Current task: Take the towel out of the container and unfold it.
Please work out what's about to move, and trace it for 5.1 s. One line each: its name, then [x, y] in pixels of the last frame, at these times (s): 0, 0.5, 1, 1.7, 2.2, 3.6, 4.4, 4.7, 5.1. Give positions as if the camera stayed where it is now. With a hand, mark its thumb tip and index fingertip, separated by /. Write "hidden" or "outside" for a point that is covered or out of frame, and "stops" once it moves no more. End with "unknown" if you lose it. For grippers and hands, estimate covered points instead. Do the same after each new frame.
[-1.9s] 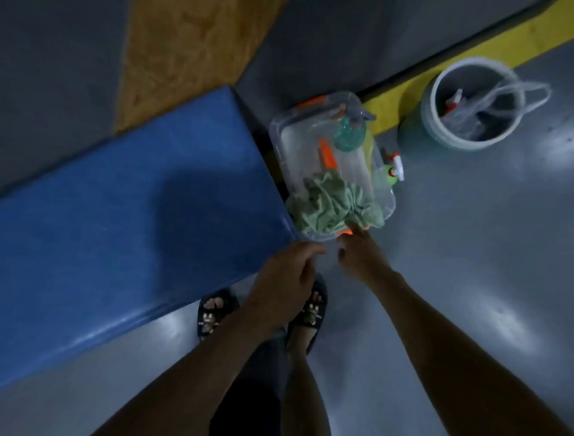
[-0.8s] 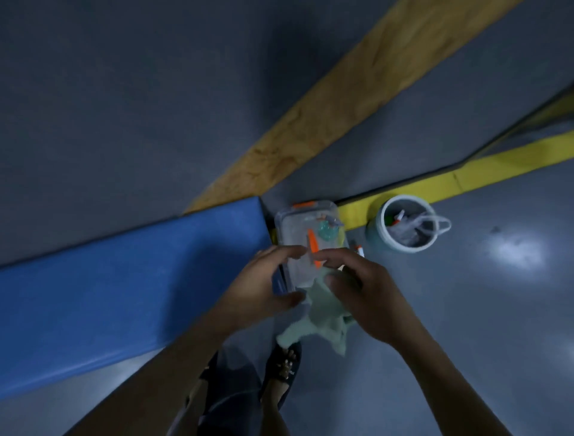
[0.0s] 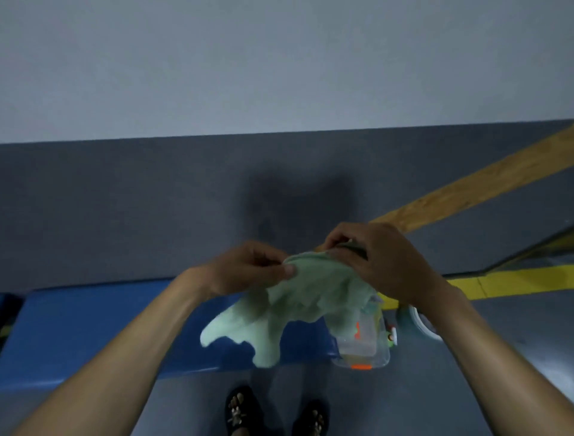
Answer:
light green towel: [296, 298] [232, 281] [208, 260] [186, 254] [161, 258] [157, 273] [138, 269] [155, 280] [154, 272]
left hand: [294, 269]/[289, 283] [200, 253]/[204, 269] [154, 265]/[139, 273] [153, 221]/[157, 235] [141, 198]/[140, 216] [100, 231]/[105, 241] [126, 230]/[135, 231] [129, 232]/[146, 221] [127, 228]/[138, 205]
right hand: [330, 251]/[327, 252] [215, 234]/[212, 236] [209, 186]/[197, 185] [175, 223]/[180, 232] [198, 252]/[202, 264] [188, 242]/[195, 240] [161, 244]/[151, 239] [152, 229]/[141, 238] [139, 231]/[167, 245]

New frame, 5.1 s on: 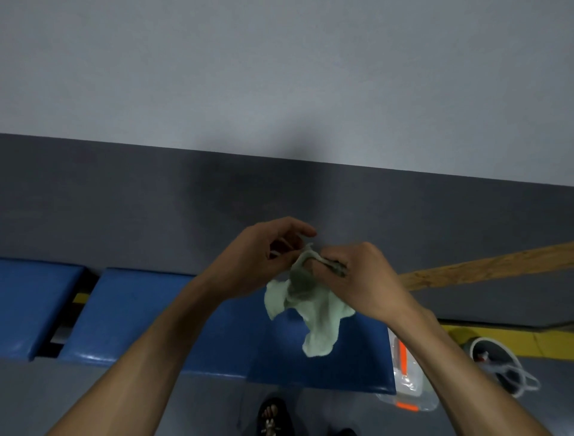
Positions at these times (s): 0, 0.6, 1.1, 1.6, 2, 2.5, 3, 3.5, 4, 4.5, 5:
light green towel: [309, 299] [296, 299] [299, 291] [335, 281] [361, 282] [428, 295] [445, 310] [452, 305] [457, 311] [445, 315] [438, 304]
left hand: [301, 255]/[313, 235] [307, 269]/[315, 233] [301, 251]/[306, 226] [295, 273]/[299, 263] [344, 312]/[339, 296] [355, 314]/[362, 313] [382, 307]/[373, 323] [412, 290]/[402, 297] [383, 296]/[376, 298] [388, 299]/[372, 304] [374, 288]/[370, 277]
right hand: [313, 261]/[337, 278] [313, 258]/[338, 277] [308, 252]/[313, 258] [350, 231]/[345, 238] [381, 241]/[372, 242] [492, 257]/[484, 258] [511, 273]/[507, 275] [512, 281]/[504, 292] [528, 267]/[515, 275] [509, 273]/[497, 281] [506, 274]/[502, 292]

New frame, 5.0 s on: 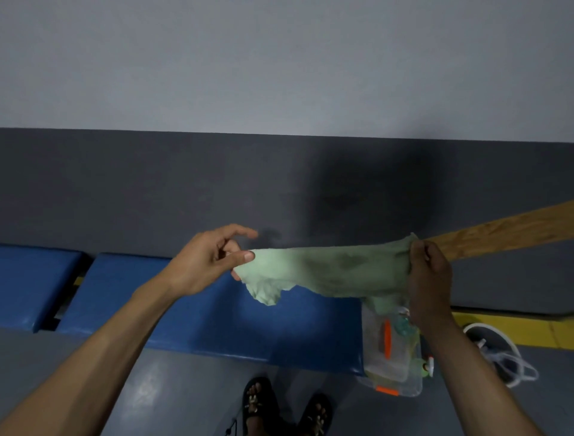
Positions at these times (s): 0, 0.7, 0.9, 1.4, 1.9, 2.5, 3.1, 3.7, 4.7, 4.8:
light green towel: [330, 271] [316, 268] [307, 269] [259, 289] [241, 268] [225, 243] [275, 293] [265, 291] [256, 316] [256, 326]
left hand: [253, 254]/[257, 243] [251, 228]/[248, 235] [250, 235]/[241, 250] [262, 251]/[265, 260] [223, 252]/[224, 243] [218, 213]/[216, 207] [260, 276]/[270, 277] [245, 277]/[255, 281] [256, 311]/[262, 307] [254, 320]/[263, 314]
right hand: [418, 241]/[410, 259] [399, 236]/[386, 247] [381, 246]/[373, 258] [259, 278]/[266, 261] [263, 237]/[254, 228] [230, 251]/[251, 243] [287, 273]/[287, 259] [289, 296]/[274, 282] [256, 307]/[259, 287] [257, 325]/[261, 303]

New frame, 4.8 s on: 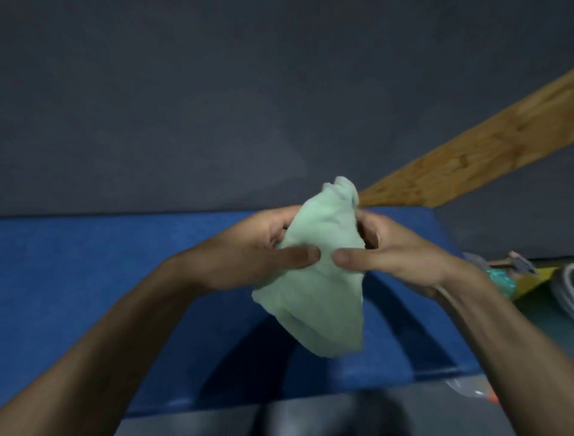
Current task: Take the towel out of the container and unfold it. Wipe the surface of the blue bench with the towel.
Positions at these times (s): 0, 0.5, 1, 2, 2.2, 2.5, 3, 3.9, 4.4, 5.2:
light green towel: [318, 272] [389, 425] outside [514, 329] [509, 325] [484, 353] [502, 327] [498, 323] [490, 334] [468, 330]
left hand: [317, 250]/[335, 232] [346, 371]/[398, 428] [406, 403]/[467, 431] [379, 357]/[381, 334] [371, 356]/[377, 336] [370, 348]/[379, 329] [343, 345]/[355, 328] [339, 344]/[350, 322] [334, 366]/[330, 320] [328, 359]/[323, 317]
right hand: [327, 262]/[314, 218] outside/[472, 412] outside/[456, 380] [530, 359]/[535, 353] [525, 351]/[522, 339] [490, 380]/[488, 341] [513, 356]/[506, 349] [511, 351]/[507, 320] [487, 360]/[487, 324] [478, 358]/[468, 319]

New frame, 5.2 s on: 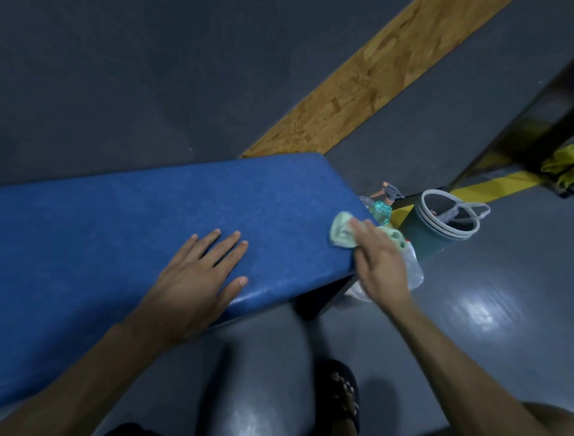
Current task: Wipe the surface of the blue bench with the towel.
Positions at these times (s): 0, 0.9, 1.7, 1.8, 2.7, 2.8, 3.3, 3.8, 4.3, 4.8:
light green towel: [353, 232] [305, 261] [349, 232] [313, 249] [366, 196] [362, 194] [326, 198] [275, 208] [263, 225] [306, 220]
left hand: [241, 278]/[235, 249] [250, 264]/[247, 236] [237, 252]/[235, 228] [239, 249]/[237, 225] [247, 228]/[246, 211] [242, 228]/[243, 209] [248, 220]/[245, 199] [214, 222]/[213, 200] [186, 256]/[194, 214] [207, 252]/[208, 209]
right hand: [363, 250]/[353, 223] [307, 285]/[292, 256] [346, 249]/[339, 225] [307, 273]/[297, 242] [375, 206]/[368, 205] [372, 205]/[364, 202] [335, 210]/[323, 194] [284, 223]/[269, 203] [260, 245]/[249, 220] [296, 238]/[289, 217]

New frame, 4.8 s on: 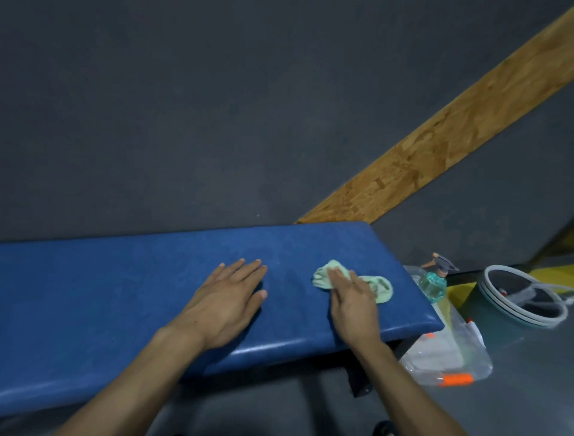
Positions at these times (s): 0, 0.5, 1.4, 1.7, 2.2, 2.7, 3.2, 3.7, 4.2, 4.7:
light green towel: [346, 280] [363, 255] [358, 224] [346, 231] [342, 222] [306, 224] [302, 226] [303, 226] [303, 225] [297, 224]
left hand: [262, 293]/[265, 262] [267, 264]/[272, 247] [266, 252]/[269, 241] [261, 251]/[265, 241] [254, 251]/[259, 240] [249, 254]/[254, 243] [236, 248]/[250, 234] [230, 250]/[247, 235] [215, 250]/[233, 233] [207, 258]/[220, 239]
right hand: [336, 297]/[331, 277] [364, 266]/[354, 248] [369, 230]/[363, 220] [356, 239]/[346, 228] [341, 224]/[333, 217] [304, 232]/[292, 224] [295, 232]/[289, 222] [299, 232]/[290, 225] [296, 230]/[290, 221] [303, 229]/[298, 220]

